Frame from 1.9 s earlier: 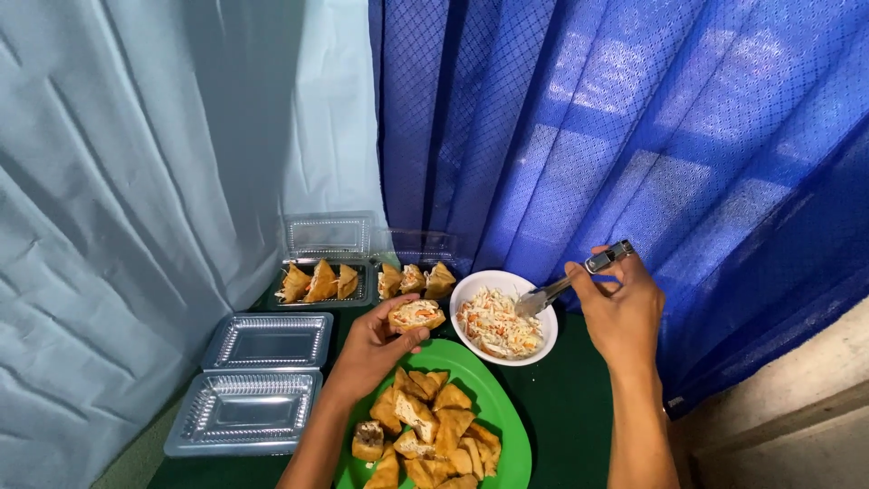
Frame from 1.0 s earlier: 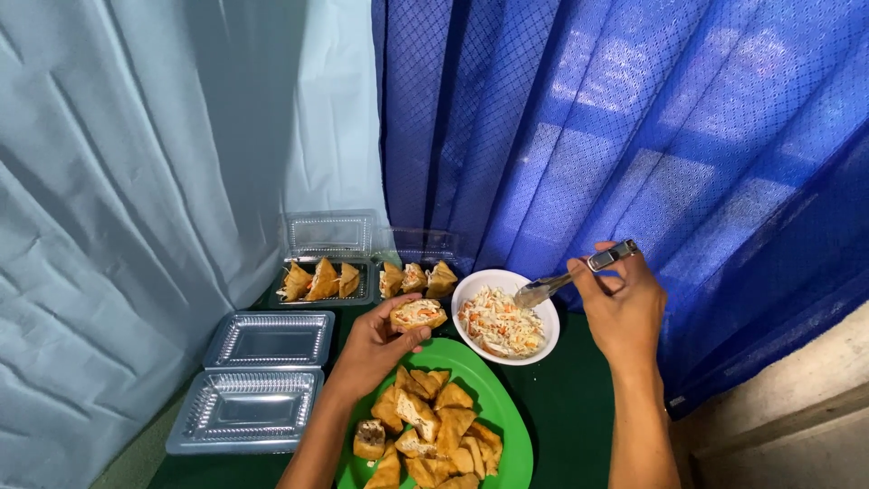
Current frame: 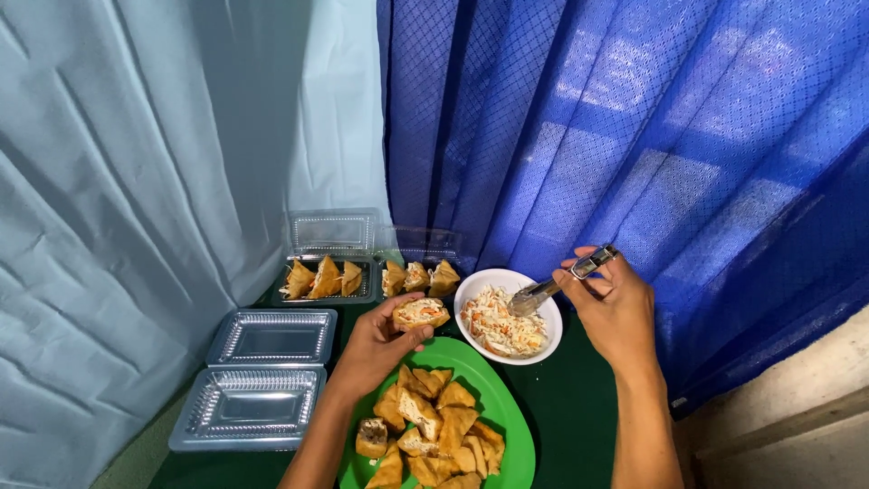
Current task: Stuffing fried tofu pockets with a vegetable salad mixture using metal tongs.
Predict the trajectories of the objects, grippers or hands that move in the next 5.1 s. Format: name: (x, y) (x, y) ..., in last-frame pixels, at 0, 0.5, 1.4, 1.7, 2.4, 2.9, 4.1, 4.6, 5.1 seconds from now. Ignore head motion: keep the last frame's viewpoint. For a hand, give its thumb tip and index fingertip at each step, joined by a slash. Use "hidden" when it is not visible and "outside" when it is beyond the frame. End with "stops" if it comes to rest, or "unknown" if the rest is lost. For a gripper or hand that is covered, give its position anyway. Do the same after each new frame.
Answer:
metal tongs: (562, 280) (571, 270) (496, 285) (499, 284) (559, 279) (565, 280) (569, 275) (520, 276) (509, 281)
right hand: (559, 275)/(573, 257) (572, 263)/(591, 248) (512, 273)/(527, 255) (515, 271)/(530, 256) (566, 264)/(589, 255) (566, 262)/(591, 259) (577, 260)/(599, 257) (541, 257)/(559, 254) (526, 264)/(546, 255)

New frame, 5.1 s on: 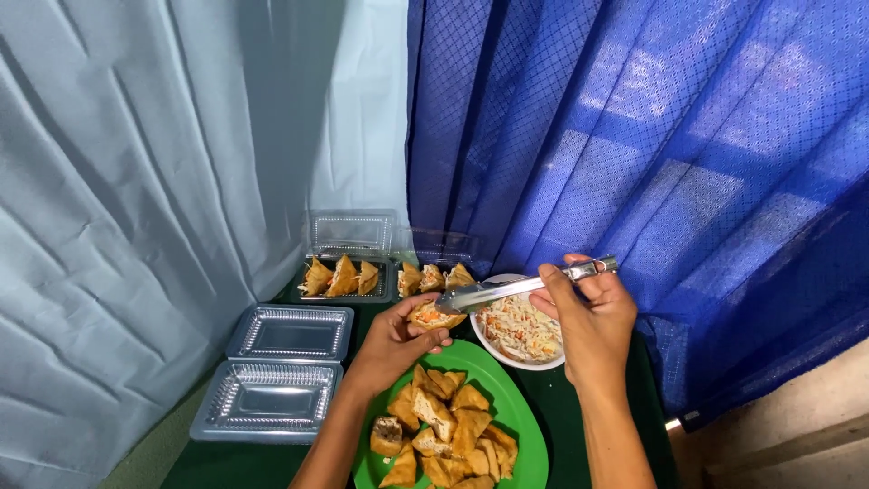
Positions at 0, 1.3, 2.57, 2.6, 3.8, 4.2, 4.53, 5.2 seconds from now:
metal tongs: (525, 285) (515, 288) (572, 287) (577, 286) (571, 280) (514, 288) (525, 284) (510, 292)
right hand: (544, 269)/(563, 260) (542, 268)/(551, 269) (577, 274)/(598, 264) (582, 272)/(603, 263) (591, 264)/(607, 261) (533, 271)/(550, 266) (542, 270)/(562, 262) (527, 277)/(542, 269)

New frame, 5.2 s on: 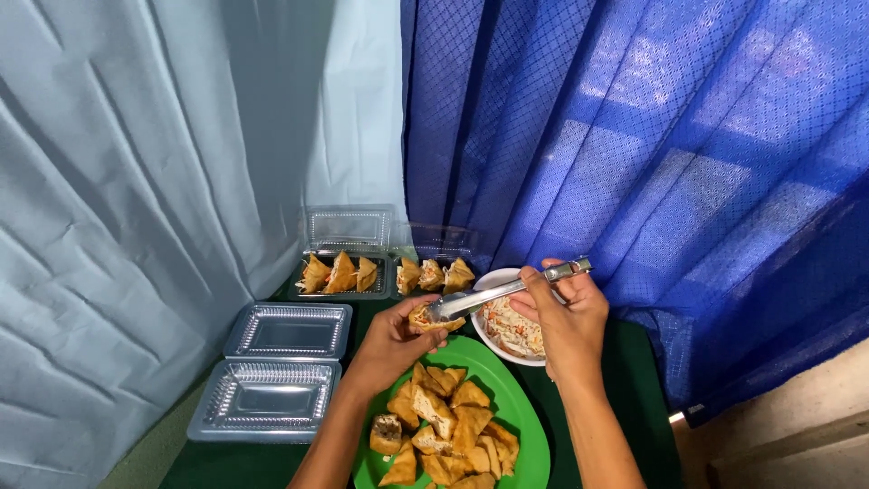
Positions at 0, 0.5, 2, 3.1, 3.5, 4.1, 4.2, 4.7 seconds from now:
metal tongs: (509, 288) (524, 279) (558, 280) (510, 296) (520, 289) (497, 297) stops
right hand: (526, 272)/(541, 264) (547, 262)/(562, 256) (575, 268)/(592, 247) (535, 273)/(542, 276) (551, 270)/(557, 274) (525, 276)/(526, 278) (526, 274)/(528, 278) (530, 271)/(535, 278)

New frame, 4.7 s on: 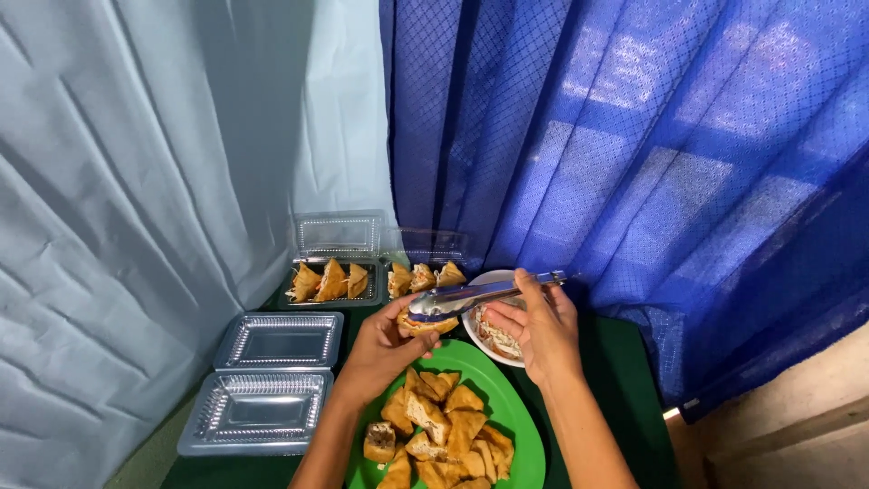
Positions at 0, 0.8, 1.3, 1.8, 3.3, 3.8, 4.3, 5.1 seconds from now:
metal tongs: (486, 293) (554, 316) (549, 335) (535, 334) (544, 347) stops
salad-stuffed fried tofu pocket: (426, 323) (426, 320) (425, 324) (418, 334) (314, 362) (324, 368) (259, 395) (237, 400)
left hand: (438, 338)/(434, 295) (436, 334)/(436, 304) (431, 339)/(427, 294) (422, 347)/(431, 322) (228, 377)/(221, 343) (224, 379)/(232, 349) (211, 389)/(227, 381) (217, 388)/(229, 405)
right hand: (519, 272)/(525, 280) (571, 323)/(589, 314) (564, 362)/(581, 349) (533, 331)/(532, 320) (331, 361)/(330, 338) (342, 362)/(339, 342) (266, 386)/(269, 357) (252, 383)/(245, 360)

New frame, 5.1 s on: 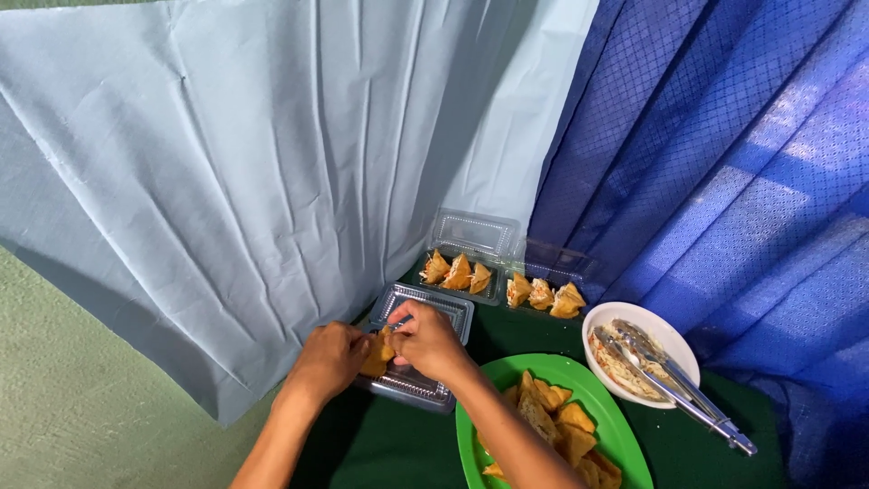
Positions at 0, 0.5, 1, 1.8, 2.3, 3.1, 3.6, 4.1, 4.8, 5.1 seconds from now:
left hand: (362, 339)/(367, 356) (359, 341)/(366, 343) (352, 333)/(360, 336) (357, 328)/(371, 327) (358, 333)/(374, 331) (369, 331)/(365, 336) (386, 336)/(389, 338) (381, 332)/(387, 330) (364, 330)/(371, 337) (360, 330)/(368, 337)
right hand: (393, 342)/(388, 321) (393, 340)/(388, 325) (399, 340)/(393, 330) (390, 347)/(391, 334) (392, 347)/(390, 329) (410, 354)/(407, 336) (407, 352)/(408, 333) (404, 347)/(407, 327) (392, 346)/(392, 328) (393, 344)/(393, 330)

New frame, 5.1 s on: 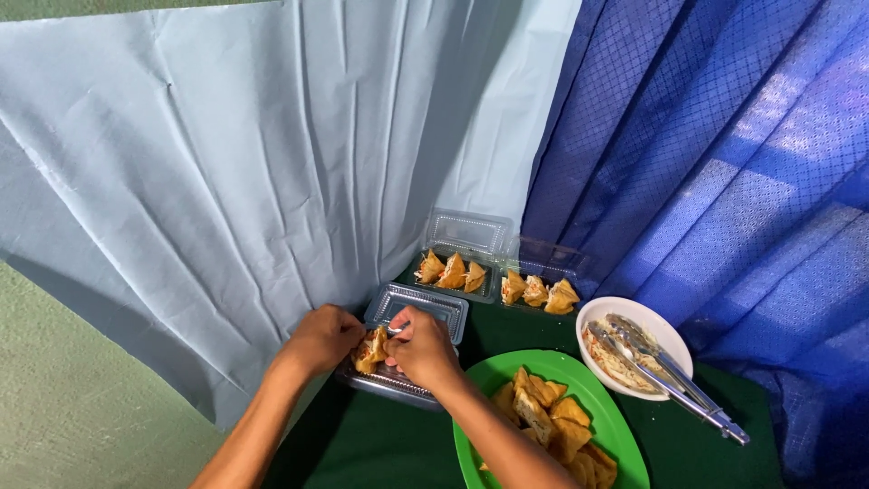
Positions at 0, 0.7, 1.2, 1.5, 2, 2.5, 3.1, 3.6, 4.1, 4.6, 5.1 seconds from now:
fried tofu piece with dark cut face: hidden hidden (488, 431) (488, 431) (488, 431) (488, 431) (499, 418) (534, 367) stops
fried tofu piece with white cut face: (532, 413) (532, 413) (532, 413) (532, 413) (532, 413) (536, 406) (554, 413) (556, 422) stops
left hand: (357, 331)/(365, 338) (355, 330)/(361, 327) (393, 335)/(405, 325) (468, 372)/(481, 378) (507, 375)/(513, 364) (502, 386)/(497, 387) (496, 419)/(499, 406) (544, 374)/(528, 340) (543, 366)/(537, 345) (527, 362)/(529, 337) (529, 357)/(534, 353)
right hand: (390, 344)/(389, 331) (398, 345)/(394, 332) (435, 328)/(439, 313) (526, 332)/(537, 348) (560, 366)/(553, 352) (542, 411)/(542, 392) (562, 413)/(559, 405) (554, 378)/(553, 365) (558, 368)/(559, 356) stops

